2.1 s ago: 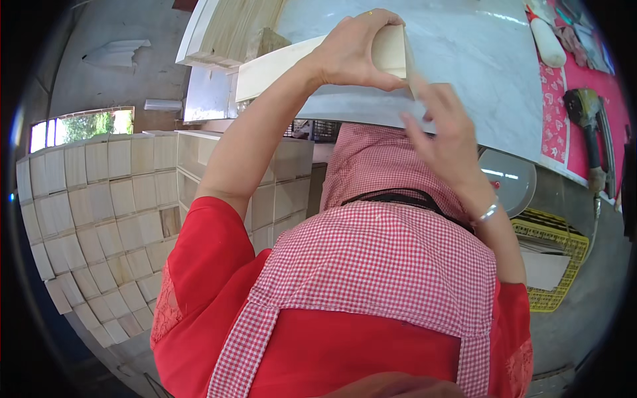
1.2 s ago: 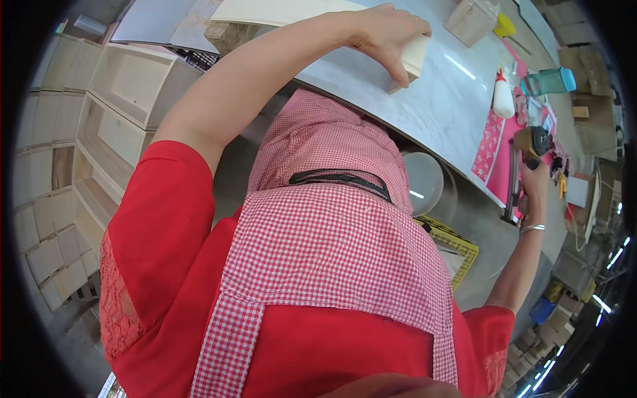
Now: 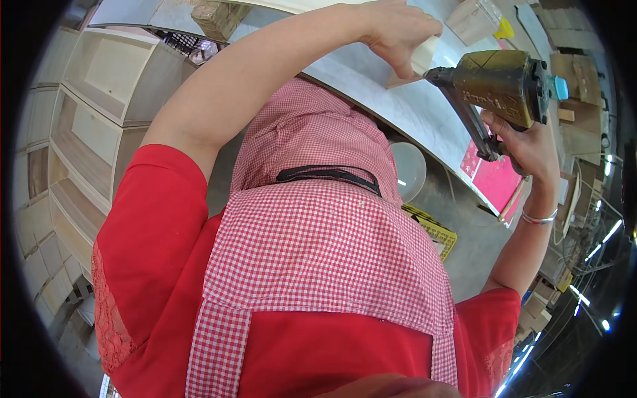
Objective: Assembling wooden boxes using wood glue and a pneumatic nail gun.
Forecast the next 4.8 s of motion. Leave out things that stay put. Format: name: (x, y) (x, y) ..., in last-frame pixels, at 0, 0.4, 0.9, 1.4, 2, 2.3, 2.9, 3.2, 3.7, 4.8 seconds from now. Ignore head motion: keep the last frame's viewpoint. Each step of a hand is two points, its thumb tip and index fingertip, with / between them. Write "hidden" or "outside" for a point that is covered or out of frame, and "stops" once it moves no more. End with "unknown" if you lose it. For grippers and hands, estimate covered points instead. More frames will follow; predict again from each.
pneumatic nail gun: (490, 92) (492, 87) (503, 57) (496, 46) (527, 135) (506, 158) (504, 166) stops
long wooden plank: (317, 3) outside outside (315, 2) (319, 11) outside (379, 36) (379, 48) (379, 48) (355, 46)
short wooden end piece: (402, 79) (402, 78) (399, 78) (396, 80) (389, 68) (317, 65) hidden hidden hidden hidden
short wooden end piece: hidden hidden hidden hidden hidden hidden hidden (483, 38) (493, 111) (447, 120)
left hand: (411, 73)/(424, 37) (403, 63)/(413, 23) (404, 76)/(414, 31) (402, 76)/(414, 32) (369, 17)/outside outside (323, 24)/(321, 22) (341, 80)/(342, 79) (463, 124)/(492, 101) (408, 122)/(434, 86)
right hand: (487, 117)/(492, 92) (485, 114)/(493, 94) (491, 79)/(496, 66) (490, 72)/(495, 59) (515, 150)/(523, 136) (494, 174)/(511, 164) (461, 39)/(498, 51) (461, 25)/(500, 52) (483, 123)/(502, 88) (437, 124)/(452, 114)

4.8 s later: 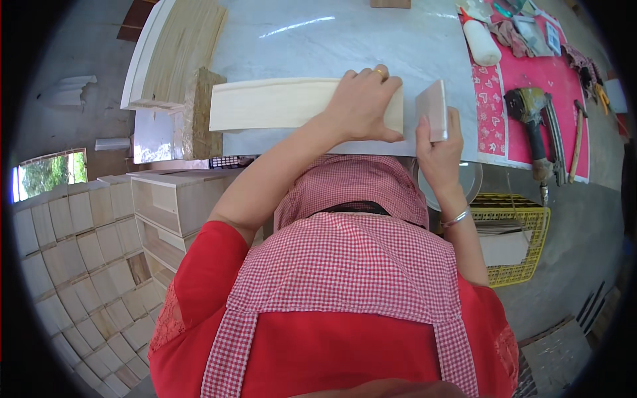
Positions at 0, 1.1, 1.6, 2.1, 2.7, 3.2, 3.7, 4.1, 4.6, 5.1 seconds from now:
pneumatic nail gun: (532, 117) (532, 117) (532, 117) (532, 117) (534, 110) (519, 106) (494, 106) (500, 71) (481, 43) (550, 68)
long wooden plank: (304, 102) (297, 93) (294, 94) (296, 95) (298, 91) (295, 87) (298, 88) (299, 85) (301, 87) (312, 104)
short wooden end piece: (432, 109) (403, 98) (406, 100) hidden hidden (410, 119) (406, 123) (406, 124) (406, 126) (397, 124)
left hand: (395, 136)/(398, 84) (395, 124)/(395, 60) (393, 124)/(395, 60) (397, 123)/(398, 60) (405, 118)/(401, 59) (404, 119)/(404, 54) (407, 119)/(406, 61) (409, 115)/(395, 61) (411, 121)/(395, 67) (340, 87)/(327, 54)
right hand: (423, 121)/(434, 98) (390, 116)/(404, 80) (390, 119)/(410, 80) (403, 154)/(414, 122) (530, 129)/(546, 119) (522, 141)/(529, 118) (497, 146)/(499, 108) (495, 123)/(499, 82) (484, 73)/(482, 50) (543, 95)/(547, 84)

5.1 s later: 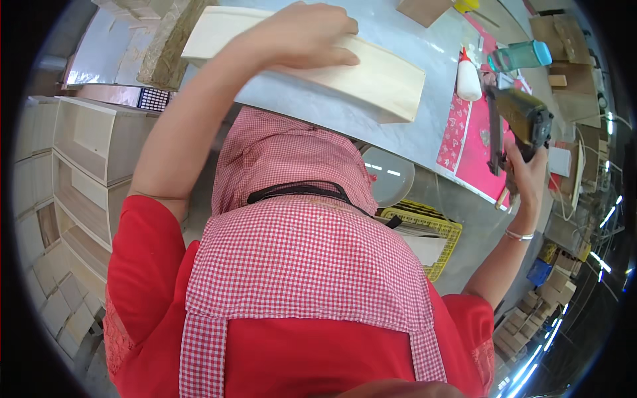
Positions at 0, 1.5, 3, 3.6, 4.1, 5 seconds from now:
pneumatic nail gun: (520, 122) (495, 149) stops
white glue bottle with red nozzle: (468, 79) (435, 46) (396, 4) (484, 152) (488, 118) (473, 77)
short wooden end piece: (196, 62) (227, 27) stops
short wooden end piece: (394, 116) (415, 92) stops
left hand: (356, 62)/(353, 27) (379, 105)/(376, 60) (365, 104)/(365, 62) (331, 90)/(337, 49) (331, 94)/(336, 53) outside
right hand: (508, 138)/(513, 132) (459, 60)/(467, 46) (403, 17)/(436, 3) (492, 163)/(511, 145) (491, 123)/(509, 113) (471, 82)/(483, 87)

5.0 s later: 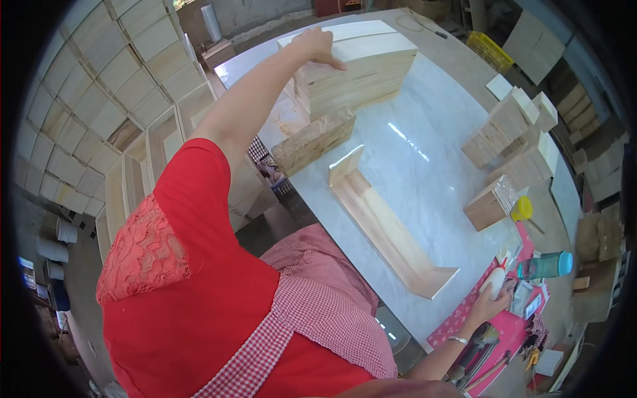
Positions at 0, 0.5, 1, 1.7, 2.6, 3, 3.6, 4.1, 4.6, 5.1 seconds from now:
short wooden end piece: (436, 282) (436, 282) (436, 282) (436, 282) (431, 268) (432, 269) (431, 269) (426, 273) (421, 278) (416, 283)
long wooden plank: (353, 68) (404, 78) (455, 214) (428, 245) (392, 207) (393, 208) (393, 206) (397, 207) (394, 204) (391, 200)
left hand: (343, 60)/(328, 36) (358, 56)/(352, 55) (412, 162)/(419, 144) (469, 332)/(468, 291) (410, 280)/(451, 252) (413, 281)/(452, 252) (412, 278)/(449, 251) (414, 276)/(450, 249) (415, 276)/(452, 247) (419, 279)/(453, 248)
right hand: (492, 285)/(501, 291) (499, 278)/(506, 272) (497, 272)/(503, 263) (470, 291)/(490, 285) (407, 285)/(446, 256) (407, 285)/(444, 255) (407, 286)/(444, 256) (406, 286)/(427, 282) (410, 286)/(428, 281) (466, 353)/(483, 356)

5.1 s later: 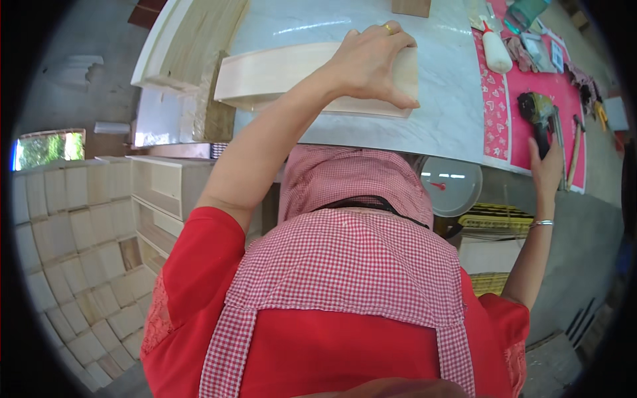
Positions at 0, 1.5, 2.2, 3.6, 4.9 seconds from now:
pneumatic nail gun: (538, 116) (498, 83) (485, 33) (562, 79) (396, 9)
long wooden plank: (343, 105) (343, 105) (343, 105) (415, 104) (368, 99)
short wooden end piece: hidden (237, 104) (237, 104) (311, 89) (298, 92)
short wooden end piece: (408, 109) (408, 109) (408, 109) hidden (452, 91)
long wooden plank: (304, 68) (313, 64) (314, 67) (410, 57) (389, 70)
left hand: (408, 101)/(409, 46) (418, 98)/(410, 51) (419, 103)/(405, 56) (421, 135)/(419, 112) (332, 50)/(334, 60)
right hand: (536, 141)/(554, 133) (496, 118)/(502, 89) (487, 62)/(490, 38) (556, 107)/(564, 102) (413, 48)/(396, 12)

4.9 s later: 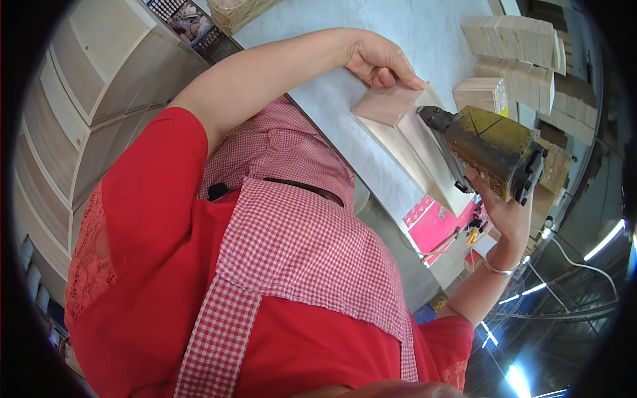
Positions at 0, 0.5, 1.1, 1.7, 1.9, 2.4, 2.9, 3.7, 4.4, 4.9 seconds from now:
pneumatic nail gun: (486, 147) (492, 139) (500, 128) (498, 119) (500, 118) (503, 127) (499, 121) (501, 117) (485, 216) (447, 192)
long wooden plank: (403, 151) (399, 153) (399, 154) (399, 153) (399, 152) (379, 154) (394, 161) (398, 167) (391, 166) (387, 147)
short wooden end piece: (388, 104) (397, 98) (399, 99) (399, 99) (399, 99) (392, 74) hidden hidden (412, 77) (367, 42)
short wooden end piece: (445, 201) (441, 200) (442, 196) (442, 195) (442, 195) (397, 223) (406, 223) (407, 227) (412, 224) (439, 176)
long wooden plank: (435, 154) (431, 153) (438, 146) (436, 145) (435, 144) (425, 151) (436, 157) (439, 168) (440, 155) (428, 109)
left hand: (421, 86)/(408, 89) (386, 127)/(426, 77) (391, 126)/(426, 82) unknown

